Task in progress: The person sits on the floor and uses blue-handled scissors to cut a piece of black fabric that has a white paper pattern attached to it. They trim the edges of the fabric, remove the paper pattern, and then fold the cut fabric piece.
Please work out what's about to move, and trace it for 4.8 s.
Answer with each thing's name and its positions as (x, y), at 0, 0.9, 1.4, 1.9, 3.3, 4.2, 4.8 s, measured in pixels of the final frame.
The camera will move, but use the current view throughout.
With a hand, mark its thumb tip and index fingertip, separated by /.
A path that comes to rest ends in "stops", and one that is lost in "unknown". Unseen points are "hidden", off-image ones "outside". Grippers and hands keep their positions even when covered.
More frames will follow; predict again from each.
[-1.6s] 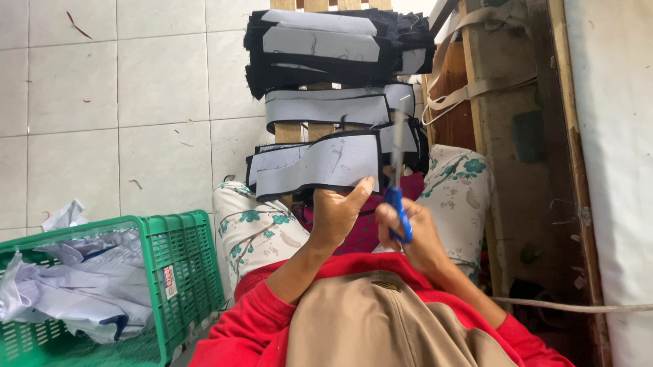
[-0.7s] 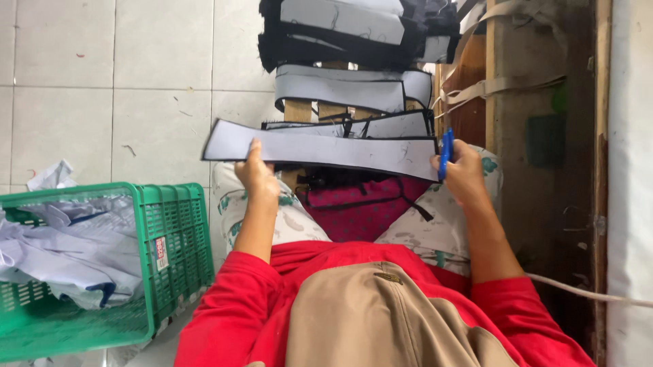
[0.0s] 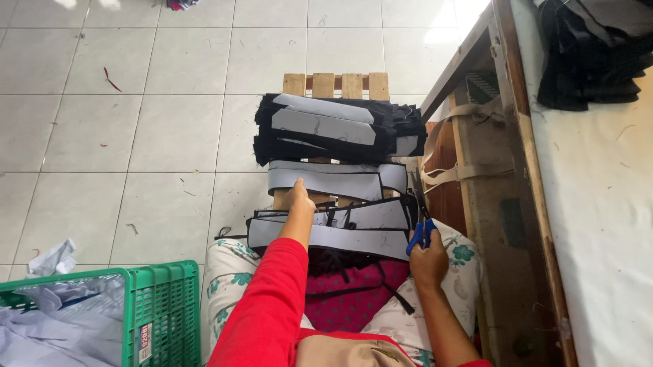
blue-handled scissors: (422, 217) (431, 207) (459, 211) (393, 213) (479, 235) (457, 237) (437, 225)
black fabric strip with white pattern: (325, 183) (340, 180) (358, 263) (312, 252) (331, 248) stops
black fabric strip with white pattern: (393, 176) (393, 176) (393, 176) (393, 176) (393, 176) (334, 171) (302, 145)
left hand: (301, 177)/(290, 196) (329, 196)/(332, 184) (328, 278)/(330, 288) (302, 258)/(308, 247) (232, 255)/(237, 244) (305, 168)/(298, 168) (277, 163)/(274, 151)
right hand: (414, 238)/(425, 243) (407, 232)/(394, 231) (413, 225)/(413, 218) (339, 254)/(346, 254) (446, 249)/(449, 248) (426, 248)/(435, 251) (413, 248)/(422, 248)

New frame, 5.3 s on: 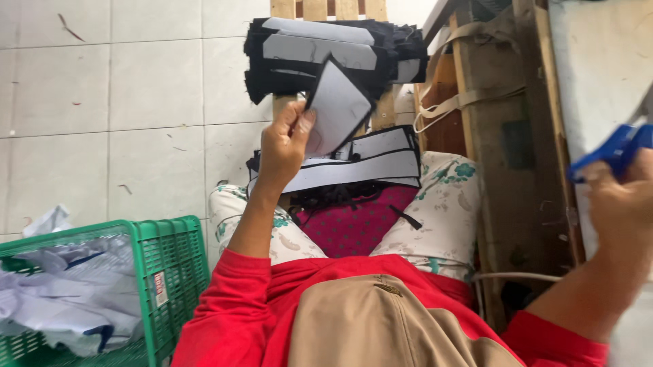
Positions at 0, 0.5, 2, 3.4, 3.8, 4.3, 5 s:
blue-handled scissors: (627, 138) (650, 220) outside stops
black fabric strip with white pattern: (335, 110) (333, 138) (339, 235) (361, 214) (343, 235) (302, 232) (281, 145)
left hand: (312, 122)/(314, 117) (321, 142)/(330, 137) (332, 200)/(338, 173) (343, 169)/(352, 164) (315, 161)/(275, 138) (251, 148)/(257, 147) (184, 63)/(207, 52)
right hand: (596, 170)/(606, 158) (625, 176)/(619, 164) (348, 207)/(343, 203) (376, 170)/(362, 162) (365, 223)/(372, 164) (380, 247)/(357, 207) (389, 226)/(381, 184)

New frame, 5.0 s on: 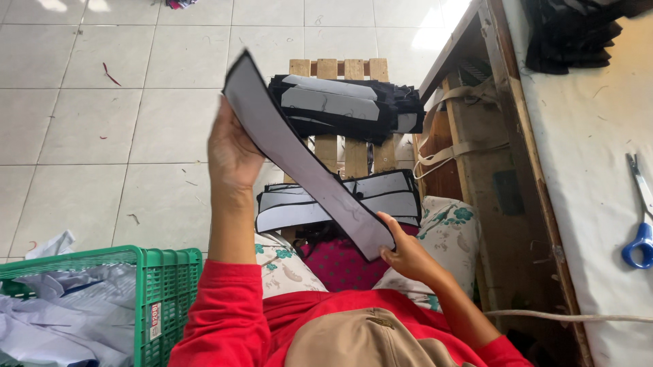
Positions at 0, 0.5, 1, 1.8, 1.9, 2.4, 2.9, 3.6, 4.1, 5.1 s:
black fabric strip with white pattern: (301, 163) (353, 195) (355, 211) (360, 235) (359, 238) (355, 226) (360, 224) (349, 196) (351, 198) (361, 193)
left hand: (222, 106)/(241, 99) (340, 188)/(342, 183) (362, 218)/(365, 205) (371, 244)/(377, 233) (367, 241)/(374, 230) (367, 239)/(371, 228) (357, 236)/(362, 233) (331, 198)/(320, 195) (354, 215)/(345, 214) (352, 201)/(357, 187)
right hand: (387, 259)/(380, 219) (367, 204)/(365, 196) (391, 205)/(376, 210) (368, 213)/(370, 219) (366, 212)/(370, 220) (372, 202)/(377, 209) (359, 200)/(362, 219) (338, 216)/(345, 203) (357, 210)/(353, 196) (355, 213)/(355, 197)

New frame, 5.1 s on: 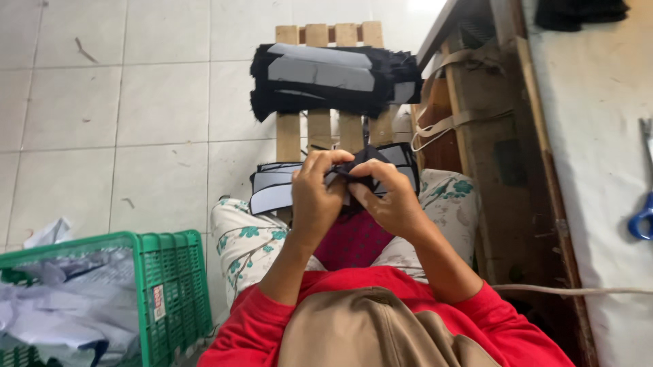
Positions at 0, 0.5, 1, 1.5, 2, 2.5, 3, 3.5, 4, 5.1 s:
black fabric strip with white pattern: (357, 171) (355, 168) (361, 181) (342, 206) (344, 218) (339, 208) (335, 205) (342, 214) (342, 218) (335, 207)
left hand: (348, 181)/(352, 165) (340, 182)/(341, 161) (367, 203)/(354, 180) (361, 191)/(336, 169) (365, 195)/(350, 190) (355, 203)/(351, 169) (328, 177)/(336, 172) (333, 179)/(339, 182) (328, 185)/(333, 189) (342, 190)/(327, 155)
right hand: (351, 192)/(350, 175) (351, 198)/(351, 194) (376, 191)/(379, 179) (352, 228)/(348, 218) (357, 201)/(352, 188) (358, 198)/(361, 197) (374, 181)/(365, 166) (398, 167)/(391, 174) (410, 165)/(408, 170) (356, 227)/(351, 225)

